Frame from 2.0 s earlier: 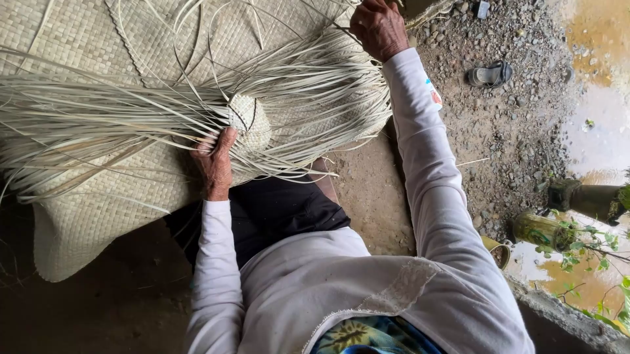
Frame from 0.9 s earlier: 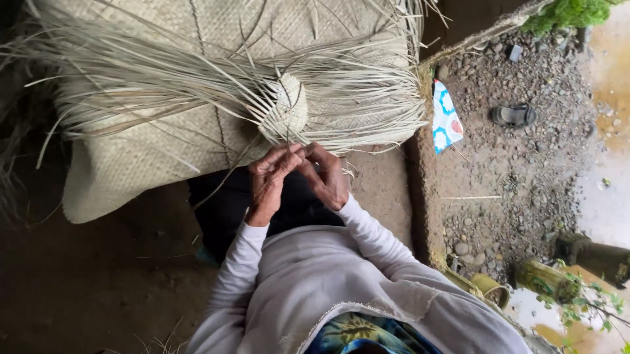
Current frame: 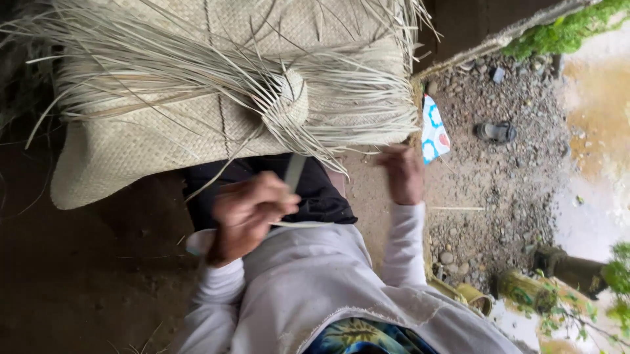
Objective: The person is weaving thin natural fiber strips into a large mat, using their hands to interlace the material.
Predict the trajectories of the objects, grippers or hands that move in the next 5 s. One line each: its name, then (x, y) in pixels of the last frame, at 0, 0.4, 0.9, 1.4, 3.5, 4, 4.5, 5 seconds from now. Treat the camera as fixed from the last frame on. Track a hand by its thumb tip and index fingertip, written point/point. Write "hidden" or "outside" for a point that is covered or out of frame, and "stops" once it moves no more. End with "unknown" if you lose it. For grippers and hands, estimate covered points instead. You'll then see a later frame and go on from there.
single thin pale fiber strip: (293, 175) (272, 215) (283, 185) (298, 178) (292, 193) (313, 174) (263, 99) (290, 120)
left hand: (293, 207)/(292, 210) (247, 151)/(250, 163) (289, 180)/(289, 184) (290, 188)/(287, 200) unknown
right hand: (412, 146)/(396, 149) (610, 178)/(629, 163) (289, 192)/(289, 185) (315, 159)/(315, 158) (358, 228)/(358, 228) (375, 202)/(376, 203) (302, 122)/(309, 126) (298, 111)/(302, 114)

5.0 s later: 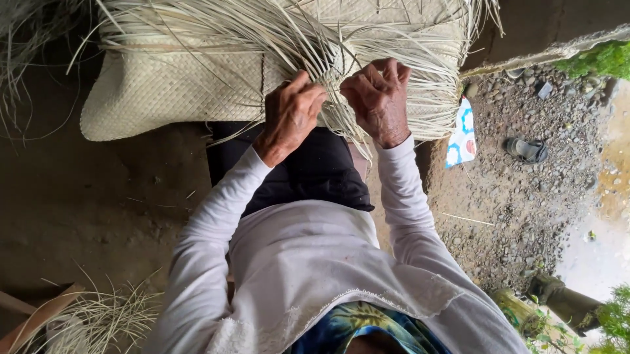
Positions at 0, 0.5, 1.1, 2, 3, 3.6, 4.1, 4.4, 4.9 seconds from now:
small woven piece with long loose fiber strands: (333, 74) (333, 74) (333, 67) (333, 69) (331, 74) (327, 82) (329, 81) (323, 83) (321, 80)
single thin pale fiber strip: (333, 90) (324, 77) (319, 70) (323, 66) (326, 75) hidden hidden hidden hidden
left hand: (320, 91)/(316, 102) (309, 79)/(302, 83) (298, 74)/(304, 73) (309, 73)/(308, 80) (302, 87)/(303, 93) (313, 87)/(310, 90) (304, 87)/(303, 93) (305, 89)/(305, 95) (314, 86)/(305, 98)
right hand: (343, 83)/(347, 87) (341, 70)/(348, 71) (332, 57)/(335, 55) (340, 49)/(348, 53) (339, 77)/(345, 66) (325, 89)/(313, 89) (416, 51)/(416, 38) (337, 80)/(325, 84) (327, 83)/(316, 83)

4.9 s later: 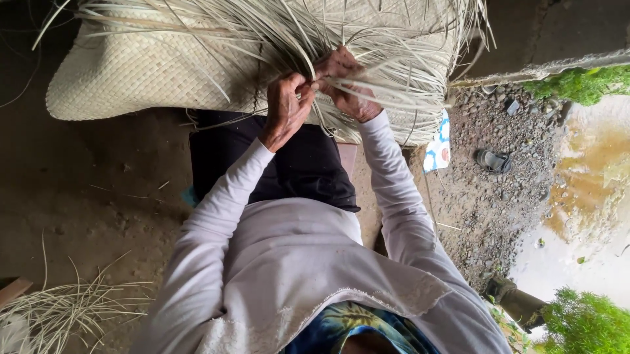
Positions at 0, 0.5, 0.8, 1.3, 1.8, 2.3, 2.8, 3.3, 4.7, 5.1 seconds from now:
right hand: (331, 83)/(318, 81) (323, 82)/(314, 88) (339, 65)/(326, 61) (321, 81)/(317, 75) (317, 83)/(317, 74) (318, 91)/(318, 92) (316, 82)/(316, 73) (321, 96)/(320, 95) (322, 74)/(321, 75) (322, 78)/(325, 76)

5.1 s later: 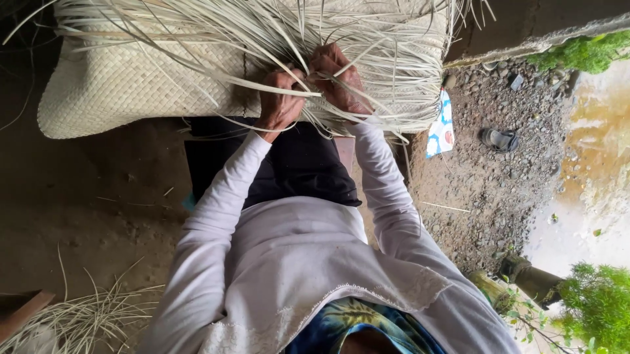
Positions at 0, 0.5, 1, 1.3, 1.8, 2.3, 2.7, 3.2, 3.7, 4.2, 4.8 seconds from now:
small woven piece with long loose fiber strands: (315, 77) (316, 77) (319, 86) (319, 85) (310, 66) (318, 58) (315, 60) (315, 66) (311, 67) (316, 66) (317, 67)
left hand: (304, 84)/(302, 89) (315, 78)/(309, 87) (307, 79)/(305, 84) (320, 86)/(312, 86) (283, 63)/(277, 57) (304, 48)/(296, 67) (306, 47)/(302, 52) (307, 54)/(302, 51) outside (294, 74)/(282, 72) (292, 65)/(282, 58)
right hand: (307, 75)/(309, 73) (316, 61)/(329, 68) (330, 82)/(322, 72) (331, 54)/(331, 57) (293, 111)/(312, 51) (336, 65)/(343, 61) (437, 40)/(475, 31) (315, 101)/(328, 70) (322, 106)/(320, 83) (320, 110)/(321, 88) (450, 78)/(452, 75)

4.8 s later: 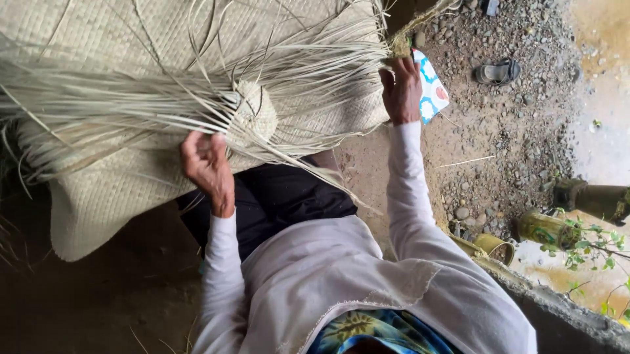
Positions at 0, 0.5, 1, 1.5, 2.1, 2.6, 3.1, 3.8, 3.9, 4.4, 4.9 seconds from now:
single thin pale fiber strip: hidden (356, 29) (357, 27) (392, 28) (317, 151) (317, 157) (330, 153) (315, 151) (320, 149) (316, 158) (347, 200)
left hand: (215, 135)/(205, 132) (235, 151)/(236, 147) (248, 147)/(249, 144) (249, 159)/(251, 157) (307, 151)/(308, 138) (311, 162)/(311, 152) (325, 167)/(327, 154) (319, 179)/(318, 175) (321, 179)/(318, 177) (299, 194)/(296, 195) (334, 216)/(329, 219)
right hand: (382, 67)/(382, 64) (381, 22)/(379, 21) (377, 23)/(373, 17) (437, 18)/(436, 23) (311, 154)/(314, 156) (312, 165)/(314, 166) (322, 174)/(322, 168) (324, 187)/(321, 188) (322, 185)/(320, 186) (364, 147)/(365, 147) (381, 148)/(344, 152)

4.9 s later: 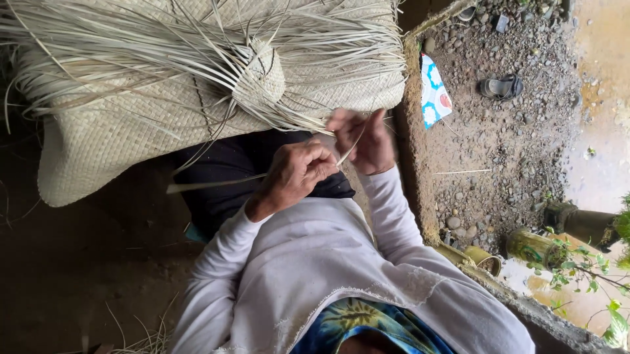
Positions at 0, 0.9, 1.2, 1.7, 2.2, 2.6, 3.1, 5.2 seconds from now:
single thin pale fiber strip: (346, 153) (355, 106) (294, 132) (306, 122) (170, 71) (155, 188) (309, 132) (309, 106)
left hand: (333, 161)/(328, 164) (268, 134)/(271, 137) (294, 141)/(291, 144) (270, 138)/(268, 141) (159, 113)/(133, 96) (287, 112)/(315, 141) (328, 32)/(340, 35) unknown
right hand: (386, 109)/(348, 109) (440, 88)/(440, 110) (297, 140)/(295, 139) (349, 100)/(349, 107) (356, 72)/(352, 77) (295, 132)/(293, 134) (307, 190)/(306, 191) (384, 166)/(378, 163)

